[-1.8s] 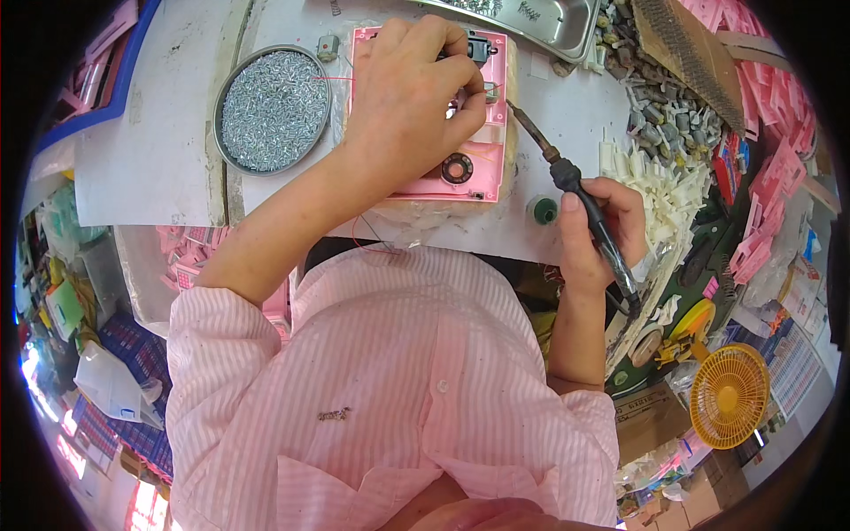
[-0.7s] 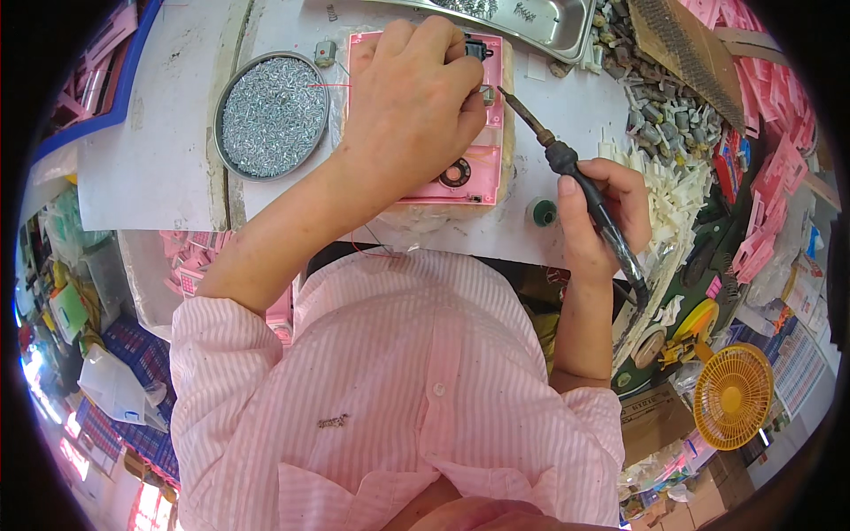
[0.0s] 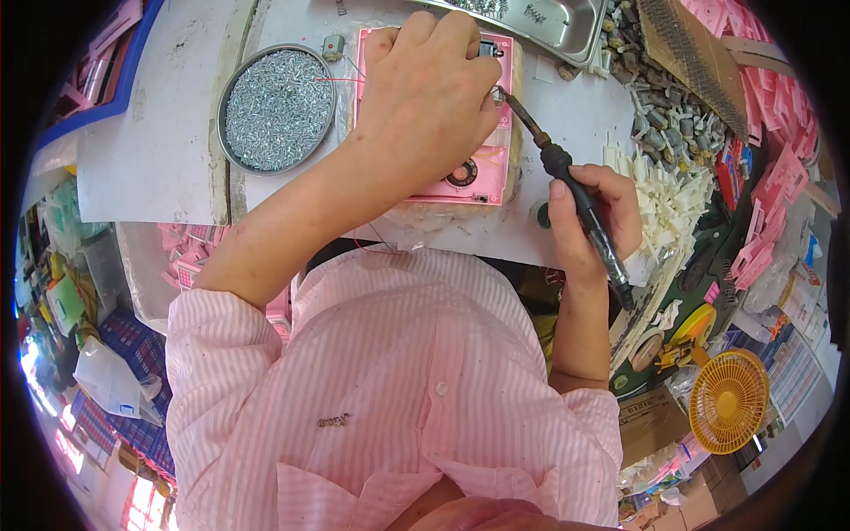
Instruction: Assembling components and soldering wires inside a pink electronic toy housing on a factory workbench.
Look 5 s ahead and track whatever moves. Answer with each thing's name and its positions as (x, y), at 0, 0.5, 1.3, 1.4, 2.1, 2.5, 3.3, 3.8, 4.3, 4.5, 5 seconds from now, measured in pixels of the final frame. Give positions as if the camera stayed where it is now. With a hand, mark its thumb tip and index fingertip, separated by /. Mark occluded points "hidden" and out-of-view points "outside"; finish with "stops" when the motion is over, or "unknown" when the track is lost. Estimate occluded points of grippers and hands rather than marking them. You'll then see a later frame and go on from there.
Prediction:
black soldering iron: (572, 185) (584, 186) (586, 184) (589, 185) (613, 189) (553, 90) (587, 123) (550, 156) (541, 149) (537, 148) (552, 157)
right hand: (551, 185)/(578, 170) (560, 185)/(591, 170) (565, 180)/(590, 168) (567, 182)/(593, 169) (594, 185)/(625, 174) (515, 107)/(542, 57) (547, 123)/(573, 96) (523, 157)/(549, 130) (512, 151)/(536, 125) (509, 155)/(530, 128) (523, 156)/(545, 133)

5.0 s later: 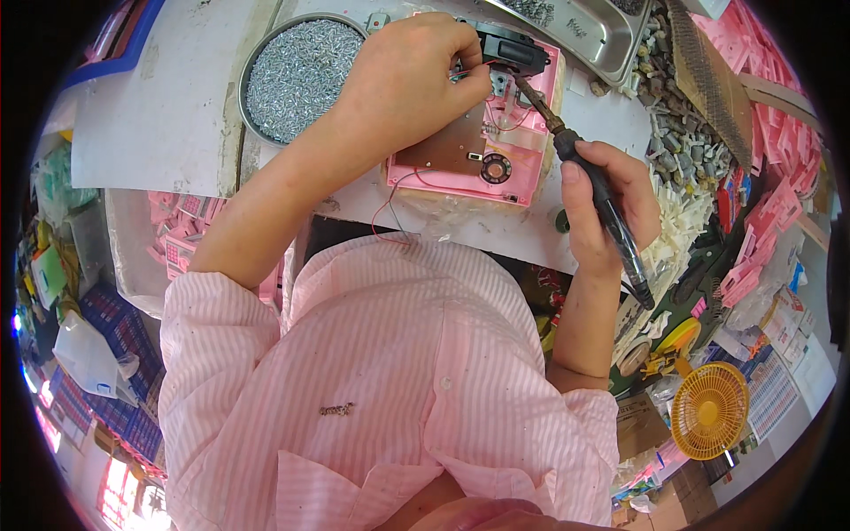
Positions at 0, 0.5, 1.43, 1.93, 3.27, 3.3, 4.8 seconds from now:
black soldering iron: (586, 169) (572, 155) (578, 162) (612, 189) (583, 163) (580, 155) (636, 183)
left hand: (477, 71)/(463, 63) (484, 71)/(465, 63) (485, 69)/(467, 64) (483, 69)/(466, 61) (498, 145)/(495, 142) (498, 144)/(496, 141) (494, 131)/(492, 134)
right hand: (559, 163)/(583, 145) (550, 149)/(566, 130) (556, 159)/(576, 140) (592, 184)/(616, 166) (540, 183)/(587, 138) (528, 177)/(575, 128) (597, 184)/(643, 154)

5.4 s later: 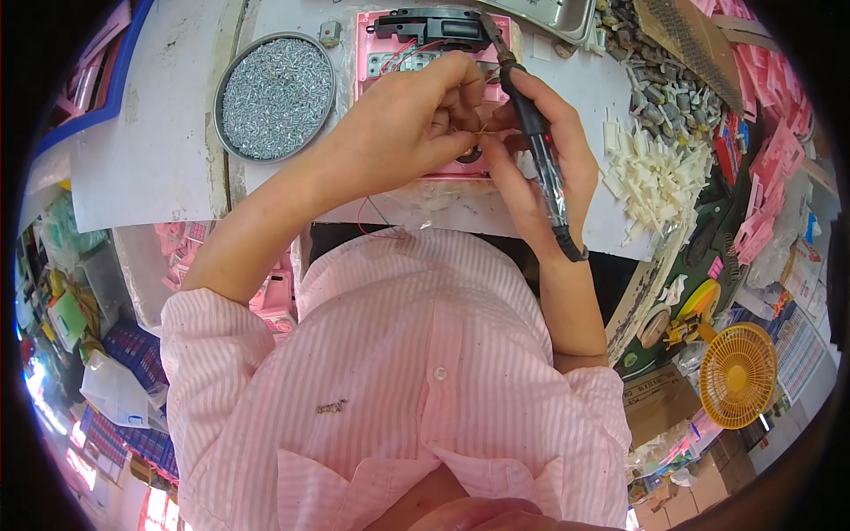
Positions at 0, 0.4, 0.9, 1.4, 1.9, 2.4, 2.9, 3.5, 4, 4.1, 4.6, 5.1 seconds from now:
black soldering iron: (526, 109) (537, 103) (533, 132) (577, 216) (569, 211) (585, 215) (589, 220) (571, 219) (726, 284) (729, 335) (735, 289) hidden
left hand: (471, 132)/(472, 103) (472, 129)/(477, 121) (469, 132)/(468, 122) (464, 131)/(462, 122) (465, 132)/(465, 122) (462, 141)/(472, 127) (456, 145)/(474, 133) (458, 143)/(471, 131) (447, 142)/(456, 134) (443, 133)/(455, 129) (446, 134)/(454, 122) (433, 162)/(451, 136)
right hand: (492, 137)/(513, 79) (496, 128)/(526, 70) (493, 144)/(522, 100) (556, 210)/(568, 188) (545, 203)/(554, 182) (567, 208)/(579, 186) (570, 214)/(585, 190) (545, 213)/(558, 190) (732, 286)/(735, 284) (737, 334)/(735, 338) (733, 294)/(735, 292) (532, 215)/(543, 183)

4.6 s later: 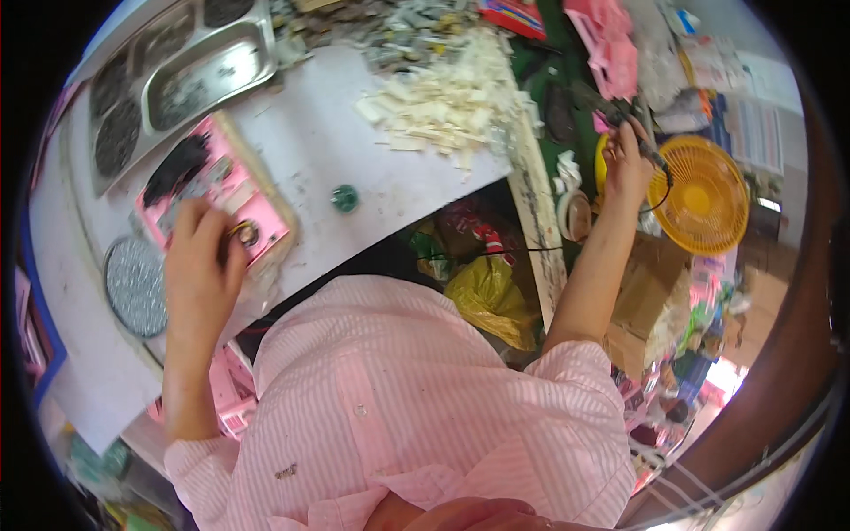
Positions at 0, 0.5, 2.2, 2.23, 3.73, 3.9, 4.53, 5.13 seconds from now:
left hand: (235, 232)/(233, 221) (241, 259)/(235, 233) (213, 195)/(204, 186) (210, 199)/(202, 189) (245, 238)/(226, 177) (248, 263)/(230, 179) (224, 289)/(214, 191) (223, 261)/(227, 178)
right hand: (631, 131)/(633, 128) (331, 238)/(321, 207) (256, 167)/(243, 157) (256, 166)/(244, 156) (237, 150)/(255, 144) (242, 153)/(254, 142) (629, 42)/(634, 40) (711, 69)/(724, 35)

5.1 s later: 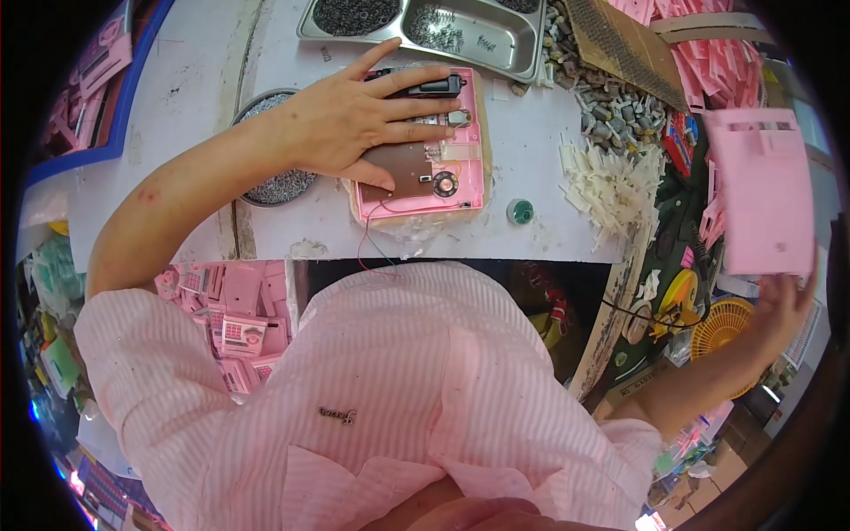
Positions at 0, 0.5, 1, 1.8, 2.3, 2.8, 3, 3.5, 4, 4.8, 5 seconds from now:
pink plastic back cover: (762, 192) (642, 120) (463, 99) (413, 139) stops
gray electric screwdriver: hidden hidden hidden hidden outside outside outside (634, 242) (576, 231) (617, 239) (614, 233)
left hand: (389, 187)/(449, 127) (427, 168)/(461, 125) (422, 126)/(390, 42) (368, 166)/(345, 116) (355, 181)/(345, 152) (293, 130)/(284, 128) (285, 120)/(276, 121) (414, 205)/(408, 199) (422, 212)/(419, 205) (444, 214)/(448, 196) (443, 215)/(447, 201)
right hand: (784, 263)/(804, 242) (677, 201)/(712, 163) (539, 148)/(556, 109) (462, 175)/(460, 138) (459, 169)/(444, 140) unknown

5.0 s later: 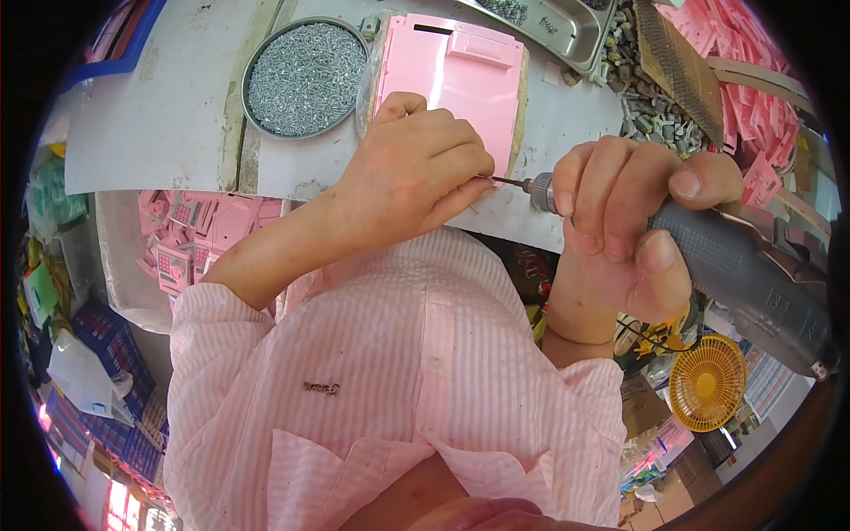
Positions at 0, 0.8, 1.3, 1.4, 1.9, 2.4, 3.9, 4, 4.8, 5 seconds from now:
gray electric screwdriver: (697, 247) (672, 246) (639, 242) (626, 250) (668, 258) (665, 139) (656, 28) (652, 19) outside outside
left hand: (473, 183)/(483, 170) (451, 154)/(433, 159) (478, 171)/(468, 166) (481, 180)/(473, 171) (476, 185)/(487, 174) (332, 76)/(328, 70) (445, 112)/(427, 110) (443, 112)/(430, 108) (336, 86)/(328, 82) (328, 71)/(318, 75)
right hand: (661, 259)/(696, 160) (600, 228)/(628, 169) (549, 204)/(579, 172) (540, 205)/(570, 175) (639, 274)/(653, 200) (580, 92)/(600, 84) outside outside outside outside

